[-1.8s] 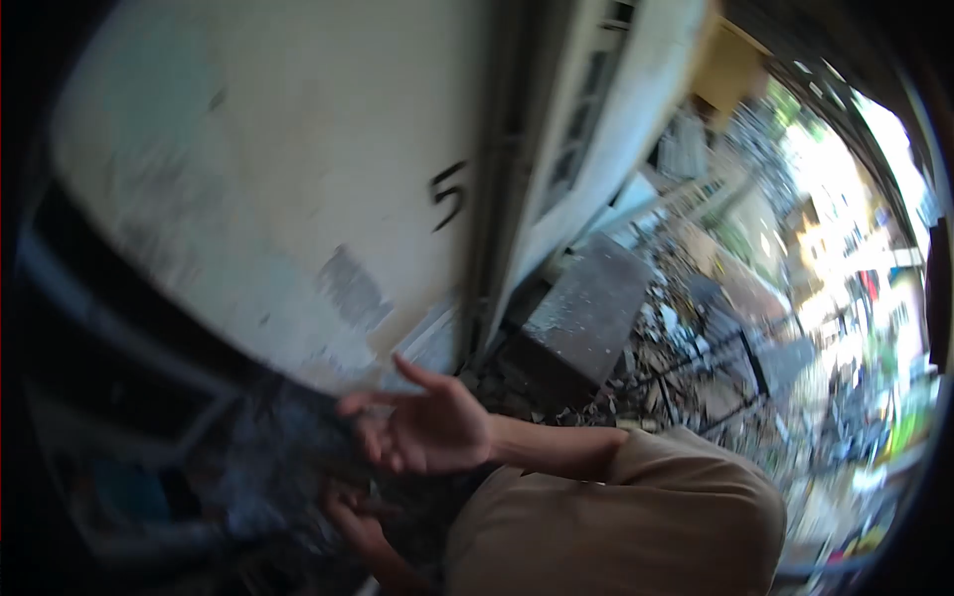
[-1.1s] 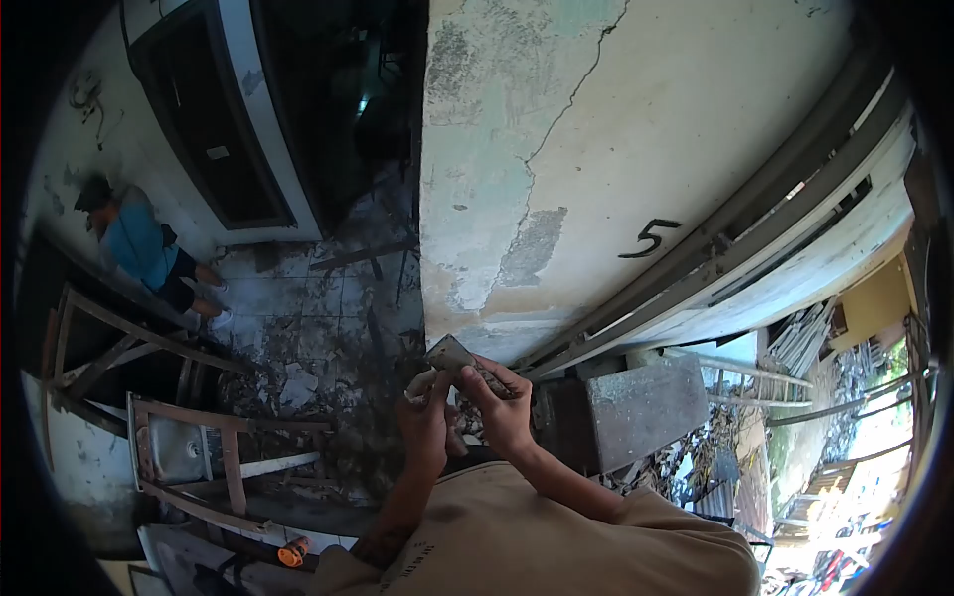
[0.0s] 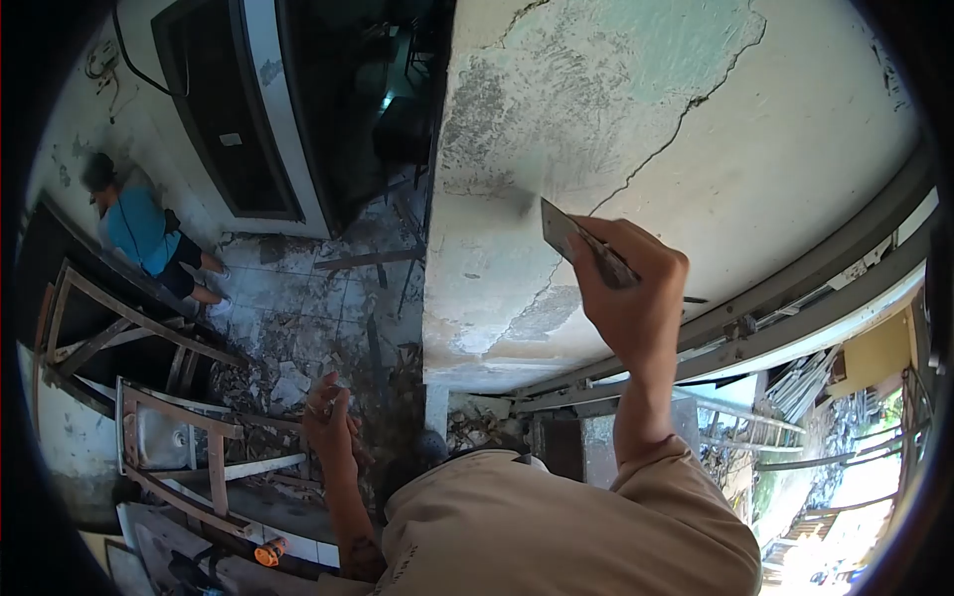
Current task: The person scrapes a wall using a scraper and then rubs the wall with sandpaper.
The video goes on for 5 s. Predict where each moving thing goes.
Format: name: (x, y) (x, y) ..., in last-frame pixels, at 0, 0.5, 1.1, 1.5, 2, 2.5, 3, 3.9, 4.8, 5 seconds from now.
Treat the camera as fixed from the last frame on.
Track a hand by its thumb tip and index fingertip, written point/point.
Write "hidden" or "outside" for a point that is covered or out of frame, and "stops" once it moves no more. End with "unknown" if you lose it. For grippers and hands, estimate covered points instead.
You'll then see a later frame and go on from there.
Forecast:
flat metal scraper blade: (584, 247) (549, 240) (559, 243) (568, 260) (564, 244) (614, 266) (563, 233) (624, 226) (682, 213) (705, 204)
folded reddish sandpaper: (328, 404) (311, 427) (305, 461) (285, 486) (285, 488) (288, 492) (286, 497) (279, 507) (280, 500) (281, 496)
left hand: (342, 392)/(335, 378) (326, 413)/(318, 399) (316, 449)/(306, 431) (294, 472)/(285, 457) (294, 476)/(287, 460) (296, 479)/(288, 463) (292, 483)/(285, 469) stops
right hand: (588, 244)/(583, 226) (568, 236)/(568, 219) (568, 241)/(569, 221) (567, 253)/(572, 235) (580, 240)/(581, 226) (605, 250)/(603, 235) (571, 228)/(575, 211) (611, 221)/(613, 201) (641, 195)/(644, 176) (667, 184)/(673, 165)

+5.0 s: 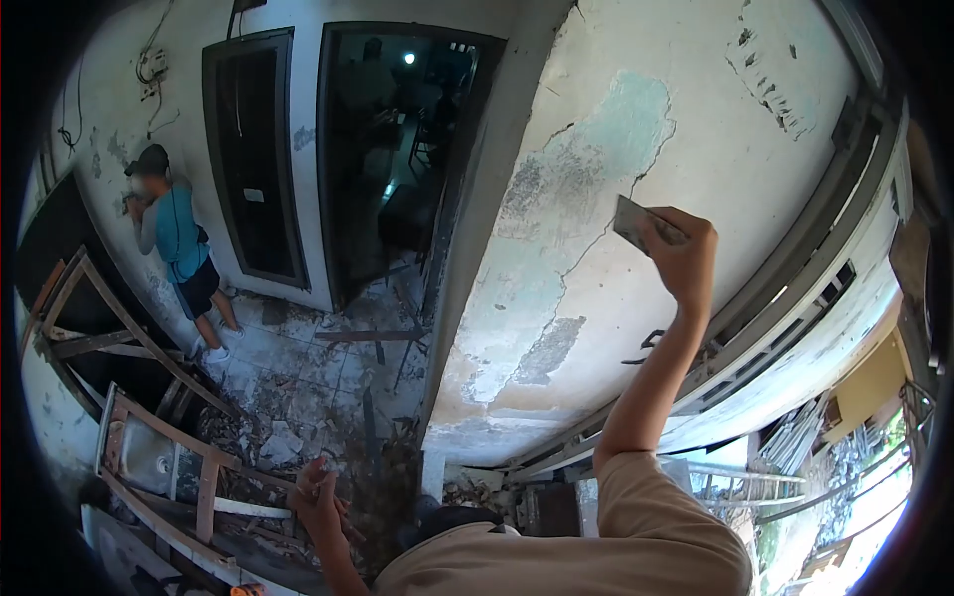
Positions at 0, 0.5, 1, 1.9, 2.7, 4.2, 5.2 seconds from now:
flat metal scraper blade: (645, 228) (621, 209) (651, 230) (619, 214) (621, 224) (645, 227) (677, 219)
folded reddish sandpaper: (315, 484) (337, 476) hidden hidden hidden hidden (374, 405)
left hand: (329, 475)/(321, 462) (349, 472)/(345, 458) (416, 480)/(414, 480) (426, 491)/(419, 483) (419, 496)/(411, 492) (413, 501)/(409, 500) (387, 396)/(388, 397)
right hand: (624, 220)/(627, 211) (609, 209)/(611, 200) (652, 222)/(653, 217) (627, 206)/(627, 200) (630, 212)/(629, 208) (644, 208)/(643, 206) (680, 206)/(676, 205)

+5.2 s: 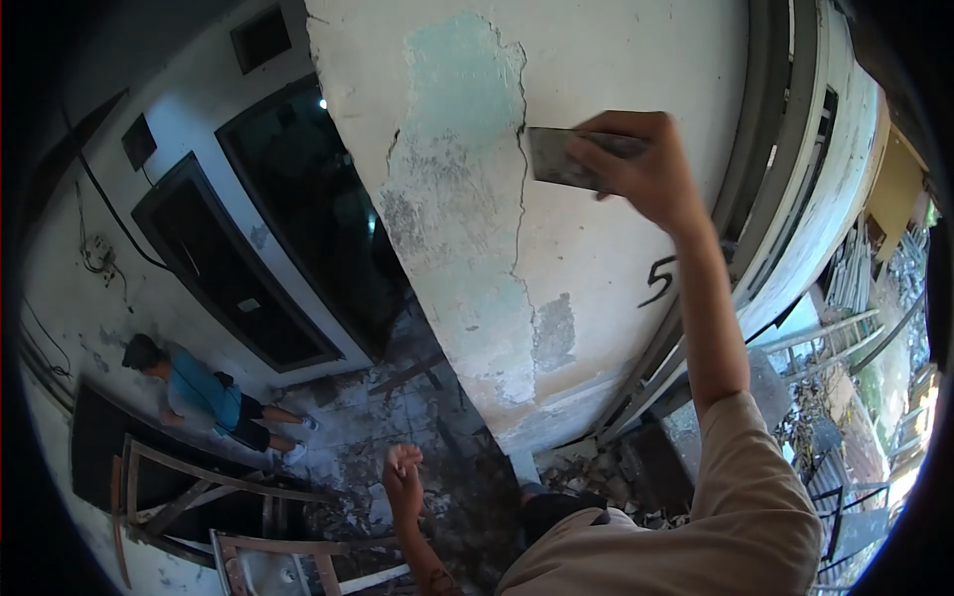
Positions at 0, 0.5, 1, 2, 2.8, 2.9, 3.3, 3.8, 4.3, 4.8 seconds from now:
flat metal scraper blade: (581, 159) (558, 153) (586, 153) (484, 265) (490, 244) (509, 238) (497, 249) (512, 253) (515, 253) (505, 239)
folded reddish sandpaper: (402, 469) (362, 377) (350, 382) (439, 357) (435, 350) (430, 351) (437, 361) stops
left hand: (409, 458)/(414, 456) (375, 353)/(360, 315) (366, 356)/(350, 319) (451, 330)/(444, 294) (451, 319)/(439, 282) stops
right hand: (574, 143)/(572, 141) (555, 143)/(557, 141) (562, 146)/(562, 145) (495, 263)/(491, 257) (499, 238)/(497, 233) (503, 236)/(502, 232) (502, 241)/(500, 236) (502, 244)/(508, 243) (501, 247)/(503, 247) (505, 240)/(512, 243)

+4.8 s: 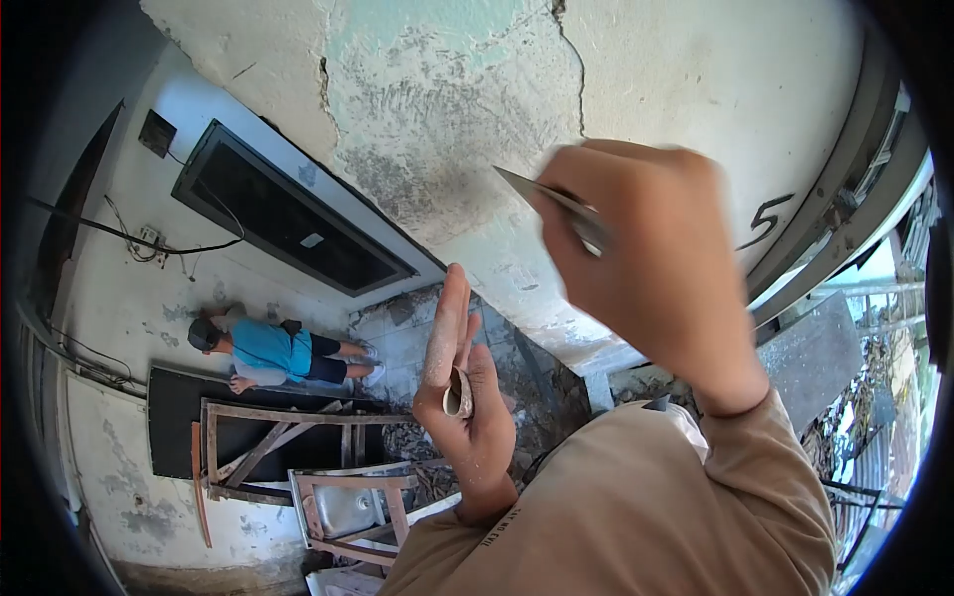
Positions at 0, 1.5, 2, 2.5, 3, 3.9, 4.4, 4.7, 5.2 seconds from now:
flat metal scraper blade: (552, 209) (561, 219) (555, 212) (443, 403) (362, 535) (367, 576) (365, 578) outside outside
folded reddish sandpaper: (458, 395) (512, 274) (502, 267) (481, 455) (417, 557) (421, 585) (420, 587) outside outside
left hand: (478, 341)/(451, 281) (541, 230)/(548, 239) (531, 226)/(544, 233) (441, 405)/(455, 403) (355, 541)/(366, 532) (369, 591)/(382, 574) (366, 593)/(381, 579) outside outside/(379, 595)
right hand: (552, 210)/(564, 216) (572, 212)/(569, 182) (569, 211)/(564, 177) (501, 372)/(479, 366) (449, 573)/outside (463, 583)/outside outside outside outside

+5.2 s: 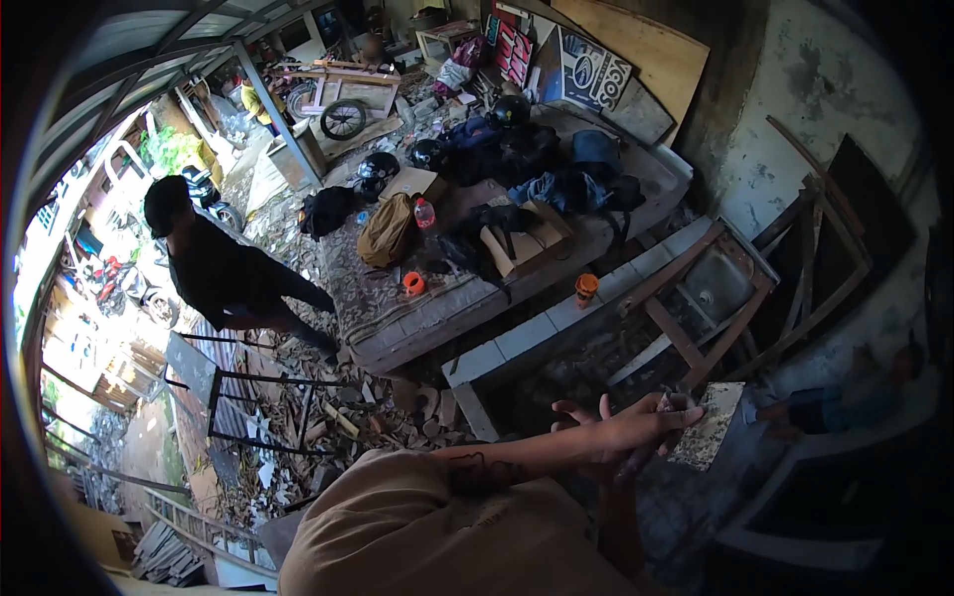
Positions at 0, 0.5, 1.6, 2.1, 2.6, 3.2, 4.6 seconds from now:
flat metal scraper blade: (707, 425) (706, 422) (663, 388) (691, 407) (728, 473) outside hidden
folded reddish sandpaper: (644, 448) (640, 448) (594, 426) (655, 393) (689, 472) (679, 587) outside
left hand: (702, 406)/(691, 426) (701, 401)/(690, 422) (653, 367)/(648, 392) (681, 383)/(676, 407) (730, 455)/(716, 474) outside unknown
right hand: (605, 400)/(555, 412) (575, 392)/(522, 406) (551, 379)/(500, 401) (574, 404)/(533, 412) (609, 489)/(630, 474) outside unknown

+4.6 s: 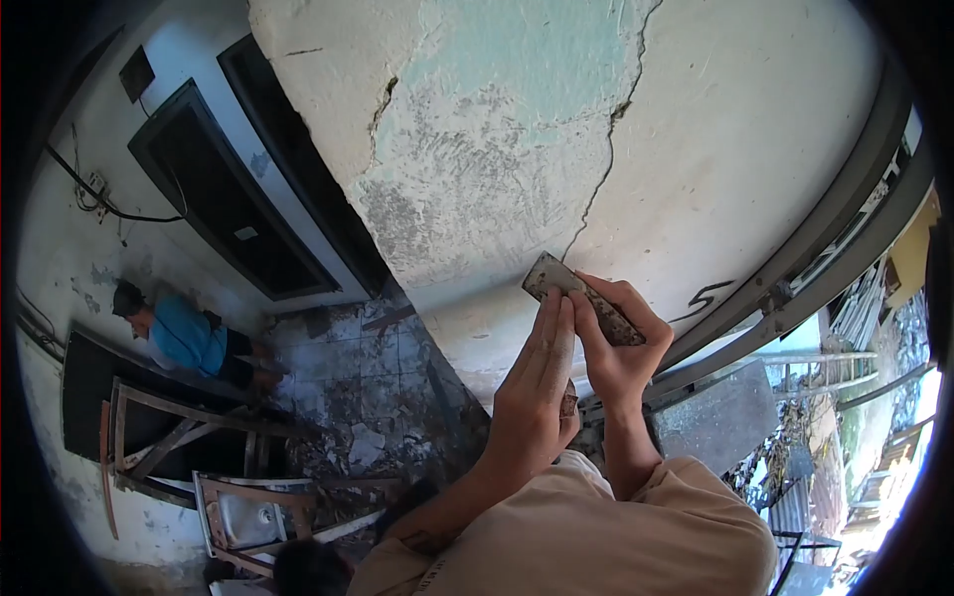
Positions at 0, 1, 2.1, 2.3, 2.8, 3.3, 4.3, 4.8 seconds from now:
flat metal scraper blade: (580, 302) (564, 282) (560, 288) (546, 294) (632, 323) (620, 345) (520, 498) (530, 518)
folded reddish sandpaper: (569, 404) (578, 389) hidden hidden hidden (461, 438) hidden hidden
left hand: (551, 373)/(567, 301) (570, 376)/(547, 292) (565, 373)/(553, 290) (524, 384)/(525, 301) (438, 467)/(431, 431) (461, 441)/(455, 406) (444, 527)/(442, 509) (460, 513)/(466, 490)
right hand: (580, 301)/(584, 280) (575, 281)/(575, 261) (572, 284)/(570, 265) (557, 289)/(558, 270) (629, 319)/(630, 300) (617, 347)/(621, 327) (523, 501)/(512, 499) (534, 518)/(524, 514)

